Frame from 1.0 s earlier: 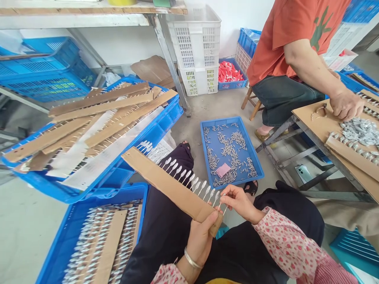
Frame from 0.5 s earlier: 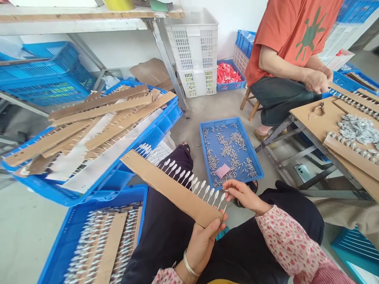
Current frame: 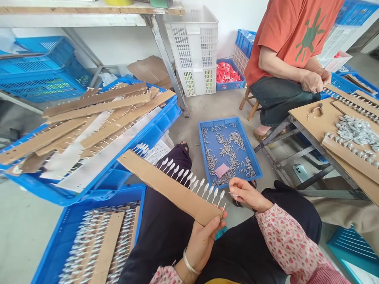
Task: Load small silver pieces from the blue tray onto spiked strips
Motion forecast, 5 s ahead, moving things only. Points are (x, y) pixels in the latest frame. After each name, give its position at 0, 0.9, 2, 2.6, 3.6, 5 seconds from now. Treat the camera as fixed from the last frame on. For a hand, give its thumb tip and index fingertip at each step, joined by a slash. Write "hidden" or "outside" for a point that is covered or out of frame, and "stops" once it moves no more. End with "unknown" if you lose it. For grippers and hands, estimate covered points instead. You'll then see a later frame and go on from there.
brown cardboard strip with silver pieces: (172, 190) (171, 190) (167, 187) (168, 189) (174, 194) (209, 214)
small silver piece: (233, 195) (229, 198) (223, 201) (222, 205) (224, 202) hidden
left hand: (219, 216)/(216, 207) (219, 215)/(217, 207) (218, 211)/(215, 209) (218, 214)/(215, 210) (202, 212)/(211, 209) (193, 184)/(199, 184)
right hand: (230, 188)/(231, 191) (226, 195)/(232, 201) (221, 194)/(223, 209) (222, 197)/(221, 209) (208, 226)/(213, 234) (275, 232)/(279, 242)

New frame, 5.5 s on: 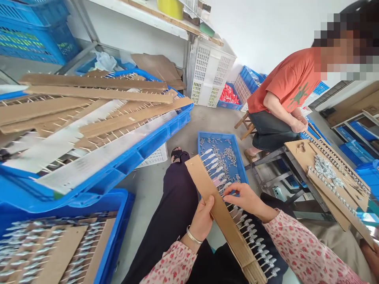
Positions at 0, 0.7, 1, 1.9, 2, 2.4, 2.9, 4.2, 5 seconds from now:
brown cardboard strip with silver pieces: (225, 219) (226, 216) (226, 215) (224, 216) (223, 216) (224, 216) (224, 217) (224, 219) (219, 211)
right hand: (225, 197)/(224, 197) (227, 194)/(227, 199) (228, 194)/(228, 199) (229, 190)/(228, 195) (230, 189)/(230, 195) (234, 188)/(233, 193) (233, 190)/(232, 194) (226, 195)/(225, 202) (237, 173)/(235, 177)

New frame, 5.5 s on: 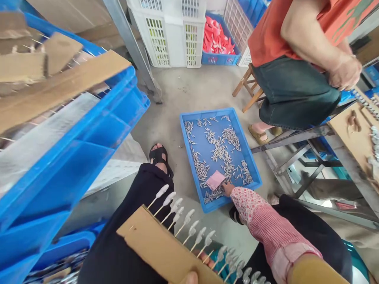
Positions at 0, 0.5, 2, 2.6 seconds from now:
small silver piece: hidden (230, 183) (226, 243) (225, 250)
right hand: (220, 189)/(221, 185) (227, 182)/(228, 182) (231, 248)/(227, 239) (230, 255)/(225, 247)

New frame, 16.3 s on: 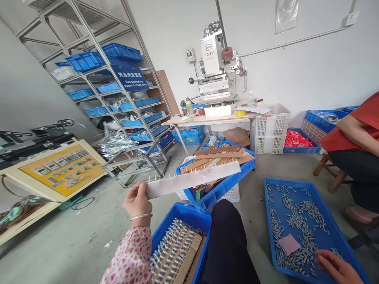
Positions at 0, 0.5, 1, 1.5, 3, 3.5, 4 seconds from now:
white spiked strip: (192, 179) (277, 245) (279, 236) (263, 211) (259, 215) stops
left hand: (146, 182)/(145, 183) (224, 185)/(221, 182) (245, 186)/(241, 182) (263, 196)/(263, 194) (256, 194)/(255, 194) (258, 195)/(257, 193) (259, 195)/(258, 194)
right hand: (320, 253)/(314, 252) (296, 216)/(290, 216) (272, 216)/(270, 215) (266, 196)/(266, 202) (268, 197)/(267, 198) (267, 196)/(263, 197) (266, 198)/(263, 198)

